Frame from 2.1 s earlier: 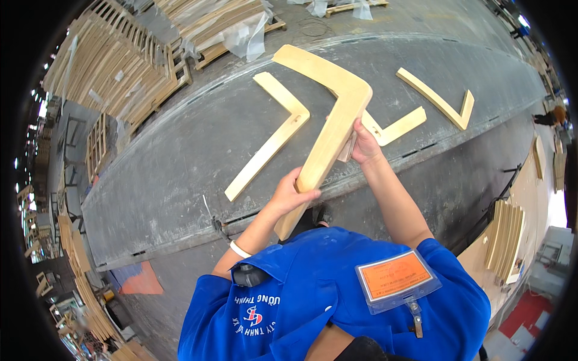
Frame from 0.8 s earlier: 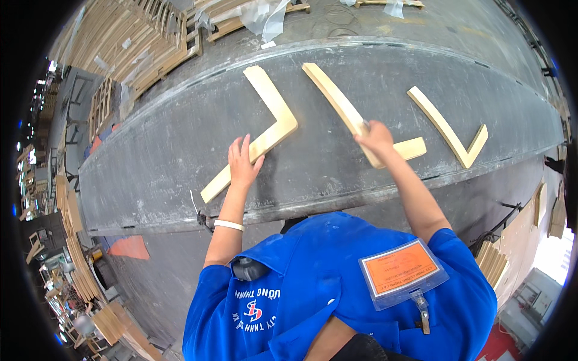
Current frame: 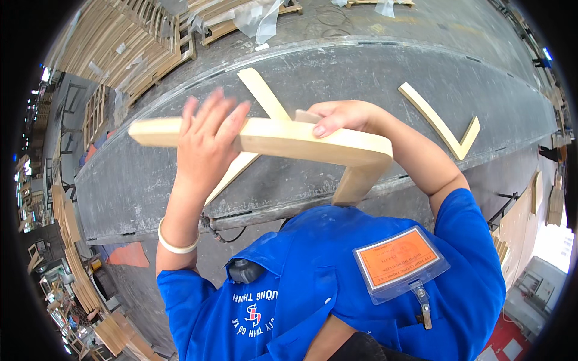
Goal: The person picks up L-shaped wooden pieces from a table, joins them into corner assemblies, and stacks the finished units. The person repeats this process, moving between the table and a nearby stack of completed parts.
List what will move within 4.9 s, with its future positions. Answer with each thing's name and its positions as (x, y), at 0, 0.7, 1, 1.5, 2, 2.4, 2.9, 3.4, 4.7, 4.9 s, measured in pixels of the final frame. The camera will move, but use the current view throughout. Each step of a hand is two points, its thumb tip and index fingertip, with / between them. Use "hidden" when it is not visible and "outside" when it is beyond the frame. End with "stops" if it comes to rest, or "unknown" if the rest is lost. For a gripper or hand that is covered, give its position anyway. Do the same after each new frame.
L-shaped wooden piece: (242, 162) (242, 162) (242, 162) (242, 162) (245, 163) (233, 179) (139, 205) hidden hidden (182, 176)
L-shaped wooden piece: (303, 142) (257, 141) (256, 141) (243, 141) (246, 144) (250, 141) (223, 154) (225, 155) hidden hidden
L-shaped wooden piece: (442, 129) (442, 129) (442, 129) (429, 120) (437, 113) (441, 81) (285, 52) (181, 145) (205, 162) (213, 161)
folded gray sandpaper: (307, 116) (313, 138) (389, 139) hidden hidden hidden (314, 48) (203, 127) (236, 104) hidden
left hand: (236, 143)/(246, 108) (246, 169)/(231, 159) (243, 165)/(231, 155) (234, 163)/(222, 150) (242, 164)/(231, 152) (242, 163)/(235, 151) (192, 200)/(175, 193) (188, 194)/(177, 189) (179, 192)/(182, 192) (171, 200)/(181, 196)
right hand: (313, 137)/(296, 137) (316, 154)/(310, 137) (382, 148)/(385, 135) (428, 132)/(436, 121) (437, 124)/(442, 112) (464, 60)/(456, 55) outside (206, 141)/(199, 123) (230, 109)/(234, 100) (272, 100)/(279, 100)

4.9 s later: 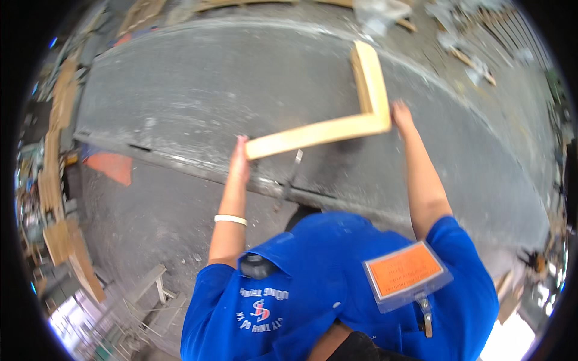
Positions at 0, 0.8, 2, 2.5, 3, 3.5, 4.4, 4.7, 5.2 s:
L-shaped wooden piece: (332, 135) (317, 112) (165, 305) (141, 282) (101, 265) hidden hidden hidden hidden
L-shaped wooden piece: hidden (317, 119) (157, 309) (137, 283) (99, 265) hidden hidden hidden hidden
L-shaped wooden piece: hidden (316, 106) (175, 297) (147, 278) (105, 260) hidden hidden hidden hidden
L-shaped wooden piece: (332, 129) (300, 107) (187, 348) (143, 320) (96, 287) (82, 275) (67, 261) (64, 262) (54, 255)
left hand: (239, 139)/(248, 138) (226, 110)/(230, 112) outside/(156, 346) (152, 324)/(143, 316) (119, 306)/(116, 301) (100, 292)/(99, 288) (88, 285)/(89, 281) (81, 283)/(81, 280) (67, 272)/(67, 269)
right hand: (392, 105)/(392, 107) (375, 77)/(359, 79) (206, 143)/(175, 139) (136, 201)/(134, 198) (88, 207)/(92, 207) (79, 217)/(82, 217) (66, 230)/(70, 231) (63, 234)/(66, 234) (53, 229)/(55, 229)

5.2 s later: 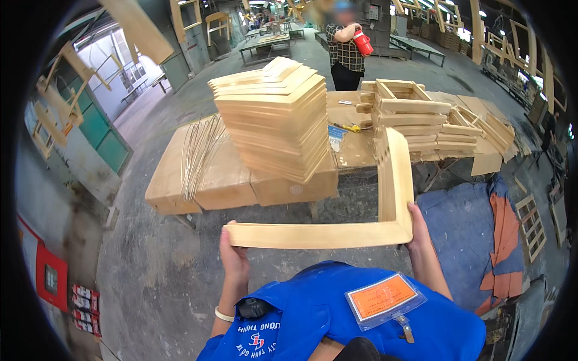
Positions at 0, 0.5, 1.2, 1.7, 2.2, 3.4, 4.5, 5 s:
L-shaped wooden piece: hidden (259, 94) (252, 81) (253, 82) (260, 105) (262, 100) (252, 71) (252, 71)
L-shaped wooden piece: hidden hidden (252, 92) (254, 94) (260, 114) (262, 109) (255, 86) (255, 86)
L-shaped wooden piece: hidden (265, 106) (255, 88) (257, 91) (263, 108) (265, 103) (260, 82) (260, 82)
L-shaped wooden piece: (343, 235) (264, 91) (257, 76) (258, 78) (265, 98) (266, 92) (256, 71) (251, 65)
folded gray sandpaper: hidden (318, 111) (292, 90) (296, 91) (308, 95) (310, 93) (315, 86) (313, 92)
left hand: (222, 230)/(233, 222) (176, 103)/(189, 106) (195, 79)/(202, 86) (197, 81)/(205, 88) (192, 90)/(200, 95) (194, 90)/(205, 92) (242, 84)/(248, 72) (237, 75)/(243, 65)
right hand: (409, 202)/(396, 200) (314, 71)/(309, 83) (287, 65)/(287, 77) (288, 70)/(291, 81) (301, 83)/(305, 84) (303, 87)/(307, 84) (309, 80)/(313, 74) (306, 87)/(310, 83)

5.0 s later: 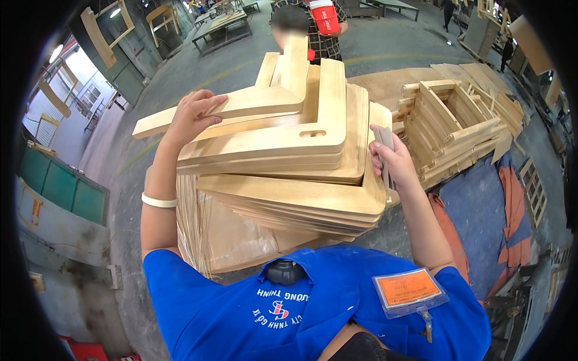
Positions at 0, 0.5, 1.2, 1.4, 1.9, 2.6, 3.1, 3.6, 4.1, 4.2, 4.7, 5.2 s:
L-shaped wooden piece: (282, 141) (282, 141) (282, 141) (282, 141) (277, 123) (266, 111) (262, 115) (272, 117) stops
L-shaped wooden piece: (248, 101) (251, 106) (259, 108) (258, 107) (255, 102) stops
left hand: (219, 122)/(226, 98) (226, 120)/(235, 96) (233, 128)/(240, 106) (237, 125)/(242, 99) (253, 144)/(261, 117) (243, 129)/(252, 109) (242, 131)/(254, 110) (250, 135)/(263, 114) (248, 136)/(265, 112) (249, 137)/(266, 112) (253, 133)/(268, 109) (267, 134)/(273, 106)

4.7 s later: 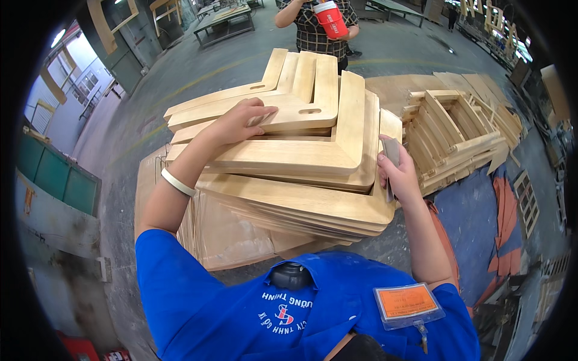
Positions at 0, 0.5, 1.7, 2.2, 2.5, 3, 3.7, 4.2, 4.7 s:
L-shaped wooden piece: (296, 153) (296, 153) (315, 161) (301, 157) (301, 157) (301, 157) (301, 157) (301, 157) (305, 153)
L-shaped wooden piece: (294, 170) (294, 170) (316, 175) (299, 173) (299, 173) (299, 173) (299, 173) (299, 173) (305, 169)
left hand: (259, 132)/(277, 108) (275, 134)/(284, 105) (308, 176)/(330, 140) (295, 129)/(314, 105) (292, 134)/(311, 113) (293, 136)/(294, 97) (294, 135)/(300, 97) (295, 147)/(295, 107) (284, 174)/(297, 138)

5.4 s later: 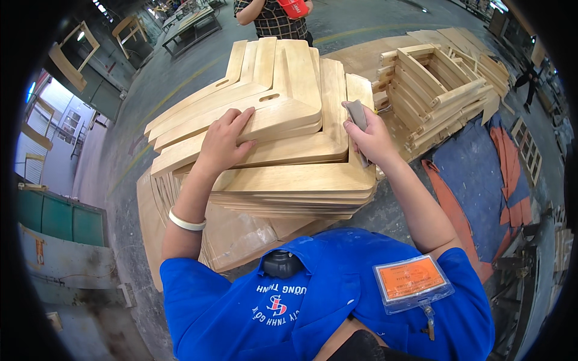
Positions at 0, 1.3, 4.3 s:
L-shaped wooden piece: (264, 122) (294, 143) (313, 185)
left hand: (250, 143)/(252, 110) (277, 162)/(278, 126) (439, 306)/(445, 301)
right hand: (345, 124)/(343, 107) (347, 153)/(354, 115) unknown

